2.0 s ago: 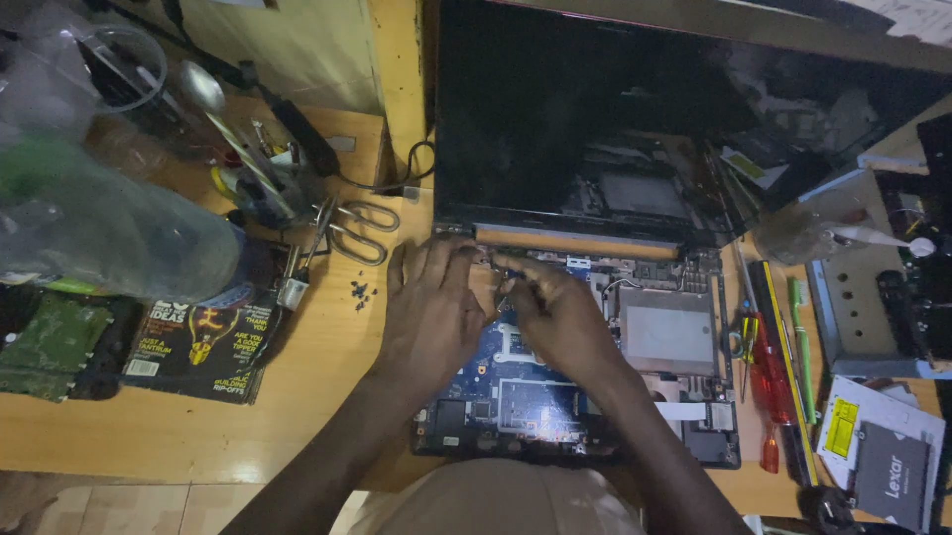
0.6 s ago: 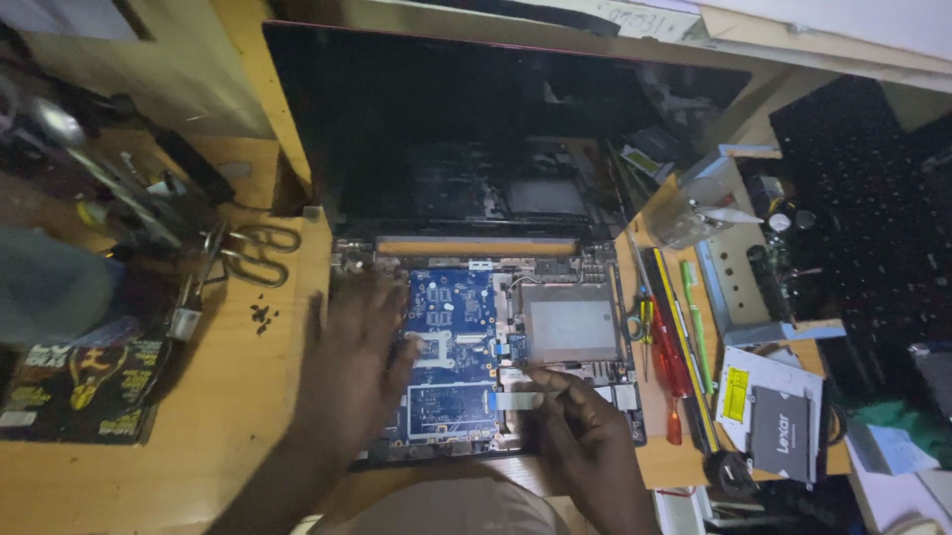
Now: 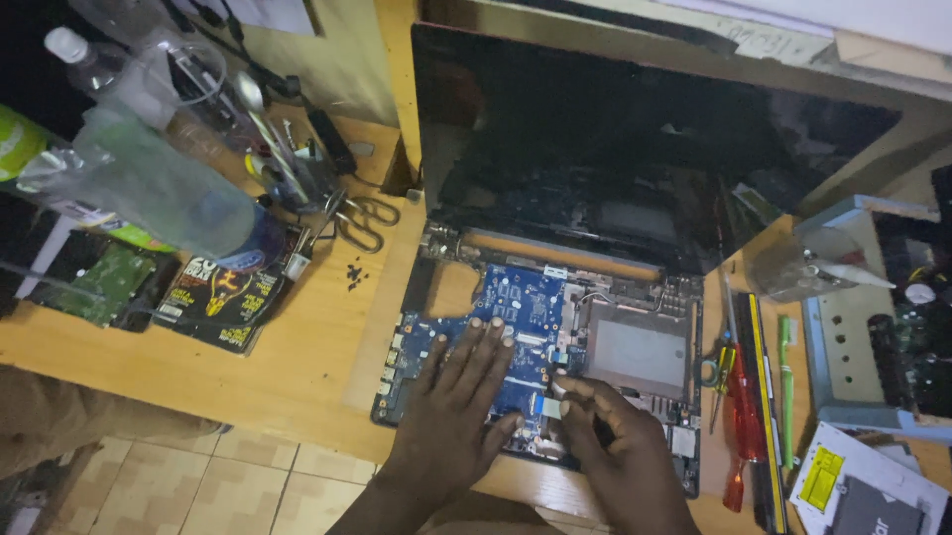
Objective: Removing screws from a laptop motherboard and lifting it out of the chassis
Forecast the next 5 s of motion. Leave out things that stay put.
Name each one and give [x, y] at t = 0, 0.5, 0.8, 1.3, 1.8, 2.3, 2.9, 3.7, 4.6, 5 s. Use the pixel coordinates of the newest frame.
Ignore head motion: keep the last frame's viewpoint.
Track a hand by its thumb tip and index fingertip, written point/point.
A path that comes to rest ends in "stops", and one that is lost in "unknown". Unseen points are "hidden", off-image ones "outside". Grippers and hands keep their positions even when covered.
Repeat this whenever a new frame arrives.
small yellow-handled screwdriver: [723, 372] [723, 372] [723, 372] [723, 372] [723, 372] [723, 372] [723, 372] [726, 369] [524, 399] [540, 410]
left hand: [521, 416]/[509, 343] [498, 426]/[484, 343] [469, 425]/[462, 347] [423, 414]/[422, 405] [402, 383]/[399, 330] [415, 305]/[415, 269] [444, 359]/[440, 305] [465, 385]/[473, 345] [447, 411]/[455, 405] [462, 407]/[444, 412]
right hand: [566, 407]/[551, 379] [579, 430]/[565, 401] [575, 433]/[566, 406] [586, 446]/[582, 425] [684, 481]/[700, 468] [643, 499]/[682, 448] [651, 508]/[694, 453] [711, 387]/[724, 418] [478, 403]/[483, 399] [515, 400]/[506, 418]

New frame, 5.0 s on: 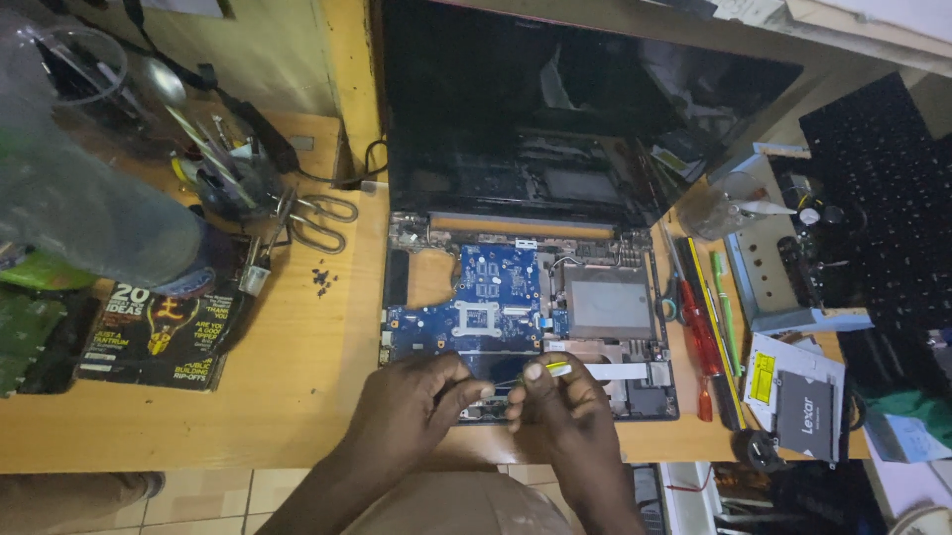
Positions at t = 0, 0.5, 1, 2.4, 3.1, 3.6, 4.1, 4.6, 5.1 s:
small yellow-handled screwdriver: [547, 372] [615, 296] [536, 235] [541, 219] [586, 224] [588, 225] [565, 246] [563, 237] [560, 228]
left hand: [478, 385]/[458, 394] [463, 337]/[449, 288] [473, 323]/[446, 291] stops
right hand: [530, 366]/[523, 385] [596, 292]/[591, 292] [521, 239]/[515, 235] [529, 230]/[522, 219] [570, 229]/[565, 229] [571, 229]/[567, 231] [551, 254]/[543, 246] [551, 246]/[556, 248] [540, 232]/[536, 238]

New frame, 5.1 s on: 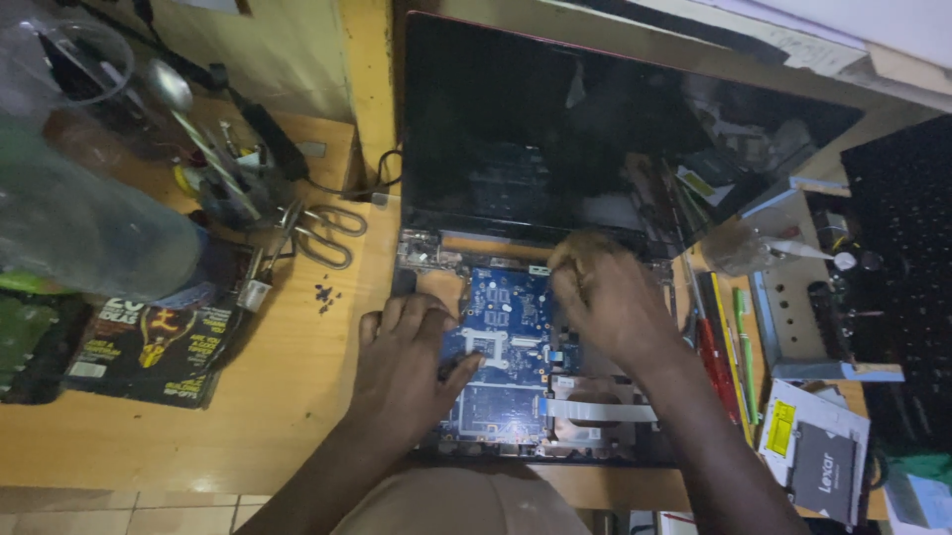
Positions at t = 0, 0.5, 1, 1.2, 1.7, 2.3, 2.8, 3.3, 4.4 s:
small yellow-handled screwdriver: [579, 267] [586, 270] [596, 260] [590, 266] [591, 266] [595, 271] [610, 283] [636, 298] [692, 335]
left hand: [480, 356]/[451, 322] [480, 356]/[454, 312] [551, 289]/[550, 276] [549, 287]/[544, 281] [545, 284]/[537, 287] [540, 302]/[538, 286] [532, 308]/[535, 310] [561, 298]/[540, 273] [592, 325]/[599, 313]
right hand: [557, 272]/[552, 276] [565, 270]/[554, 271] [575, 240]/[569, 266] [579, 248]/[570, 277] [572, 256]/[571, 265] [580, 258]/[568, 260] [591, 284]/[585, 272] [642, 300]/[630, 294] [693, 337]/[685, 326]

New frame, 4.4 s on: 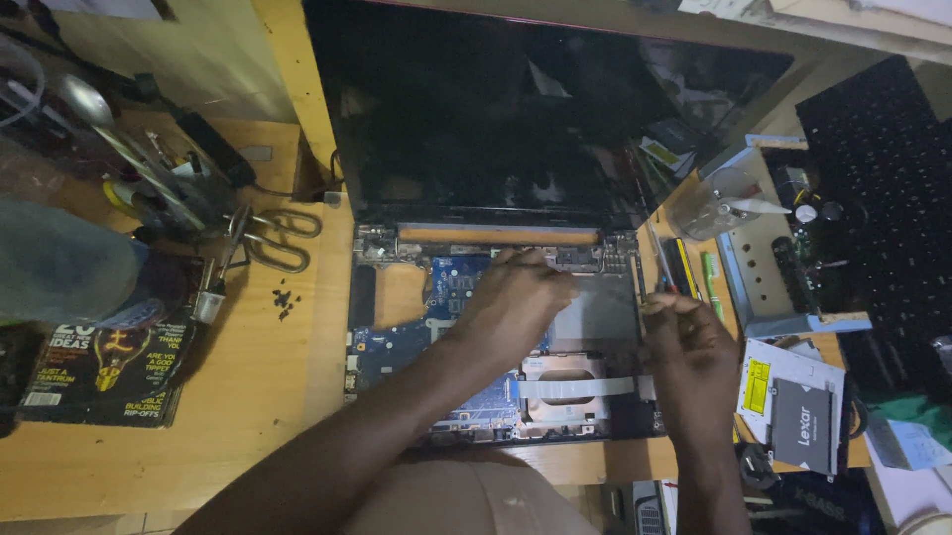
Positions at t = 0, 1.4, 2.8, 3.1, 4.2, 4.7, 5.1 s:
small yellow-handled screwdriver: [654, 306] [573, 381] [559, 420] [559, 413] [535, 416] [580, 384] [575, 363]
left hand: [559, 307]/[566, 294] [520, 399]/[554, 387] [506, 452]/[507, 398] [513, 466]/[522, 401] [512, 444]/[520, 390] [527, 423]/[515, 337] [528, 425]/[519, 340]
right hand: [655, 308]/[648, 299] [556, 378]/[545, 383] [558, 412]/[545, 406] [570, 413]/[556, 409] [521, 414]/[559, 444] [566, 376]/[573, 408] [552, 351]/[576, 390]

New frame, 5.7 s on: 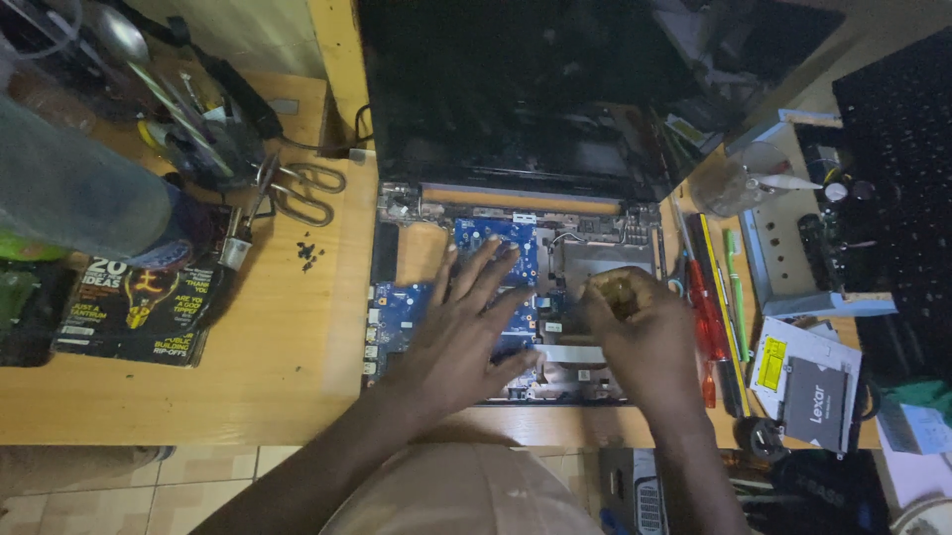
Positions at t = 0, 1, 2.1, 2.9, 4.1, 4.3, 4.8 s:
small yellow-handled screwdriver: [614, 294] [594, 287] [557, 299] [557, 299] [466, 350] [458, 361] hidden
left hand: [545, 355]/[545, 279] [537, 306]/[541, 301] [371, 312]/[379, 285] [381, 333]/[393, 318] [424, 436]/[415, 349] [433, 403]/[416, 376] [434, 392]/[427, 379]
right hand: [587, 296]/[587, 296] [573, 282]/[562, 297] [544, 317]/[548, 296] [543, 306]/[536, 295] [445, 354]/[443, 362] [441, 368]/[443, 362] [467, 411]/[448, 398]

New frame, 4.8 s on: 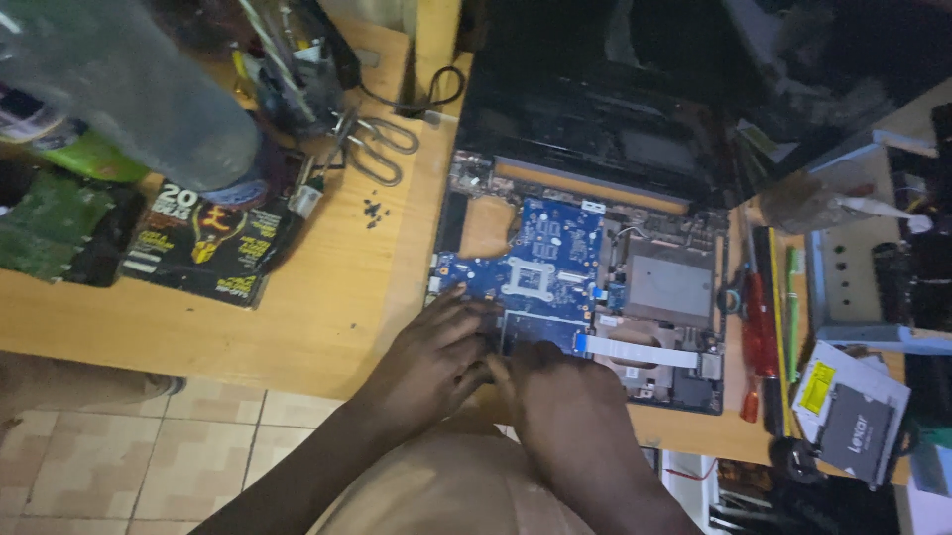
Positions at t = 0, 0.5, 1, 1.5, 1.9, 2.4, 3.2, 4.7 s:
small yellow-handled screwdriver: hidden hidden hidden hidden hidden [598, 338] [588, 338] [504, 300]
left hand: [493, 369]/[487, 355] [493, 366]/[502, 346] [494, 366]/[496, 339] [485, 372]/[492, 344] [489, 370]/[497, 350] [500, 366]/[491, 354] [542, 328]/[551, 331] [433, 270]/[468, 259]
right hand: [522, 393]/[503, 376] [510, 386]/[490, 366] [507, 382]/[499, 370] [495, 381]/[500, 367] [508, 386]/[500, 367] [564, 335]/[565, 349] [560, 350]/[567, 342] [509, 290]/[494, 288]

